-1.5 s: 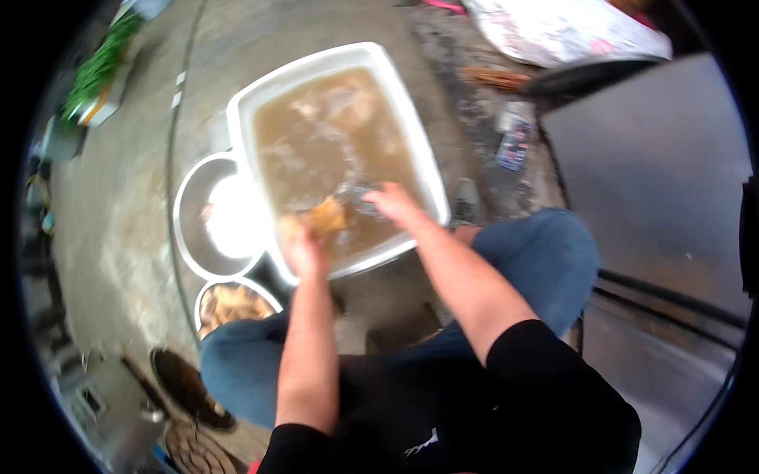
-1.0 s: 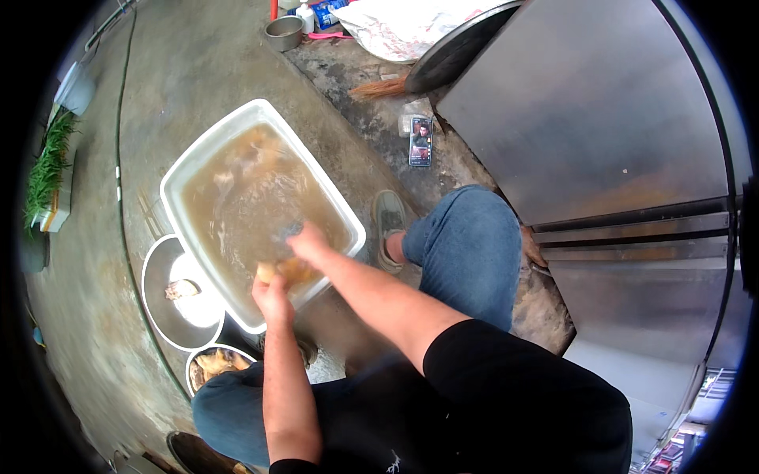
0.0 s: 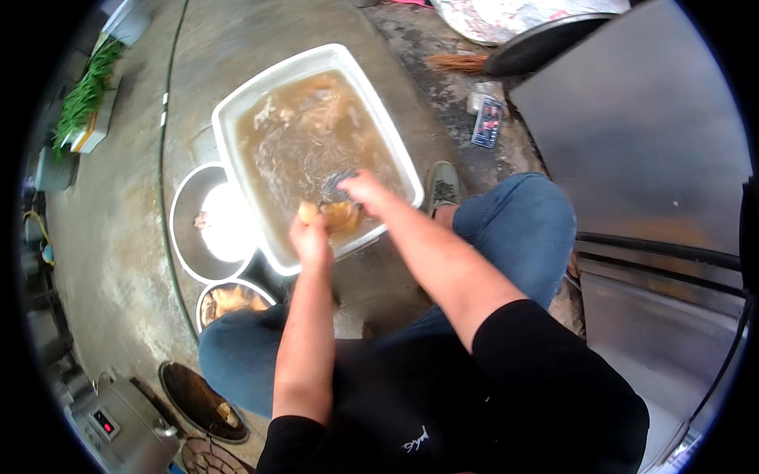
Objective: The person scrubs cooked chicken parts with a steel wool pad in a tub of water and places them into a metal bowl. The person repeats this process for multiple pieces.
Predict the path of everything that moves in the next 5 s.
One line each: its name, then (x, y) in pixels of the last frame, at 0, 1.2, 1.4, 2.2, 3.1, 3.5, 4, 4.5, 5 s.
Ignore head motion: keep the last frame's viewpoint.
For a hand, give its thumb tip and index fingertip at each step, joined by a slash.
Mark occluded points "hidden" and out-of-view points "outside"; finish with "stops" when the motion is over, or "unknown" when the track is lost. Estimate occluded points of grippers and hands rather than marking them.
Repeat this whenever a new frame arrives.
steel wool pad: (339, 185) (338, 190) (333, 186) (326, 192) (341, 195) (347, 196) (327, 184) (342, 181) (332, 182)
yellow chicken piece: (330, 214) (317, 217) (317, 220) (317, 225) (324, 221) (311, 209) (317, 210) (324, 207) (321, 222)
left hand: (320, 217)/(315, 206) (314, 223)/(305, 207) (307, 225)/(299, 206) (314, 230)/(308, 208) (305, 208)/(320, 202) (312, 211)/(307, 201) (321, 215)/(313, 200) (323, 211)/(317, 198) (307, 205)/(324, 206)
right hand: (340, 184)/(346, 179) (335, 201)/(345, 186) (334, 201)/(339, 184) (326, 201)/(331, 189) (364, 210)/(365, 205) (344, 202)/(351, 190) (319, 204)/(326, 180) (340, 180)/(346, 171) (327, 192)/(333, 176)

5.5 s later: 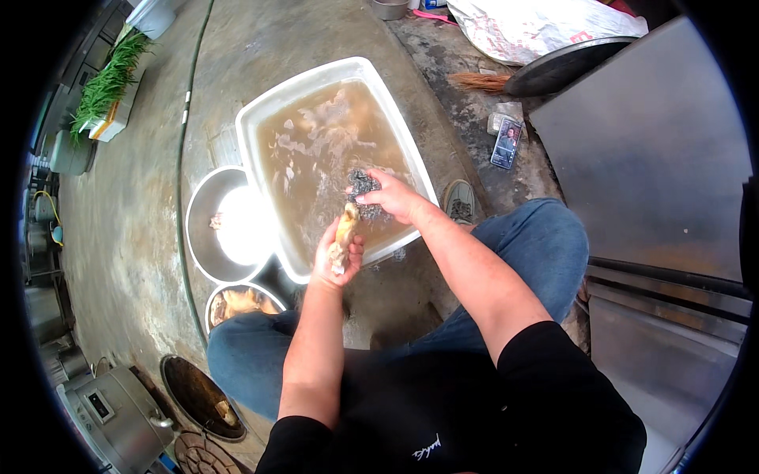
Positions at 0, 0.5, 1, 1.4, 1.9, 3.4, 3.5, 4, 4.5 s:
steel wool pad: (364, 190) (351, 218) (346, 198) (345, 212) (385, 184) (380, 215) (381, 217) (378, 215) (371, 206)
yellow chicken piece: (344, 235) (344, 257) (341, 252) (349, 252) (319, 220) (227, 225) stops
golden-brown chicken piece: hidden hidden hidden hidden hidden hidden hidden (331, 208) (350, 212)
left hand: (334, 218)/(350, 223) (357, 238)/(357, 224) (346, 245)/(358, 228) (349, 241)/(360, 223) (306, 218)/(298, 213) (333, 234)/(326, 227) (333, 234)/(328, 226) (336, 232)/(332, 213) (348, 224)/(337, 209)
right hand: (354, 207)/(353, 189) (359, 224)/(350, 206) (353, 206)/(354, 188) (358, 223)/(349, 207) (376, 200)/(386, 185) (386, 230)/(394, 215) (386, 230)/(394, 216) (383, 222)/(391, 212) (363, 189)/(358, 187)

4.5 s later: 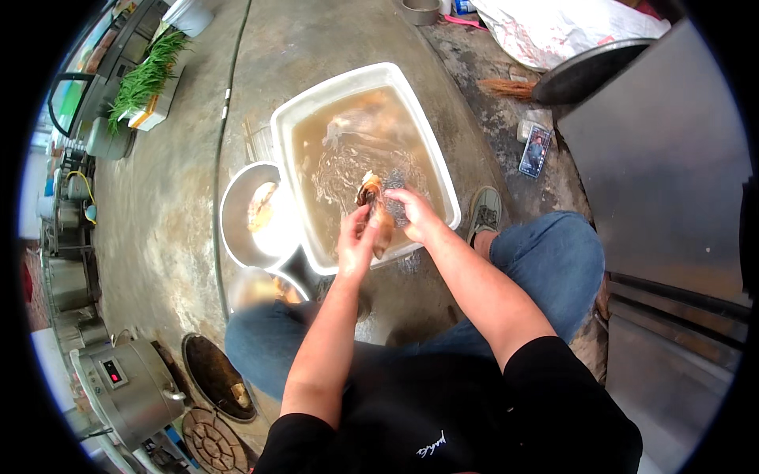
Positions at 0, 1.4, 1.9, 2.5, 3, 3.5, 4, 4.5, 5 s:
steel wool pad: (395, 206) hidden (355, 218) (393, 201) (394, 242) (381, 226) (366, 207) (356, 217) hidden
golden-brown chicken piece: (375, 211) (361, 232) (348, 218) (346, 225) (329, 216) (347, 229) (354, 223) (337, 210) (341, 207)
left hand: (371, 222)/(363, 207) (348, 208)/(366, 202) (351, 204)/(369, 205) (339, 213)/(347, 211) (312, 207)/(317, 204) (335, 214)/(345, 209) (343, 210)/(354, 204) (333, 201)/(343, 194) (334, 199)/(341, 193)
right hand: (387, 190)/(384, 188) (353, 201)/(360, 192) (363, 216)/(371, 208) (388, 208)/(395, 197) (394, 251)/(401, 239) (424, 220)/(425, 214) (355, 209)/(368, 200) (358, 212)/(369, 204) (361, 211)/(375, 202)

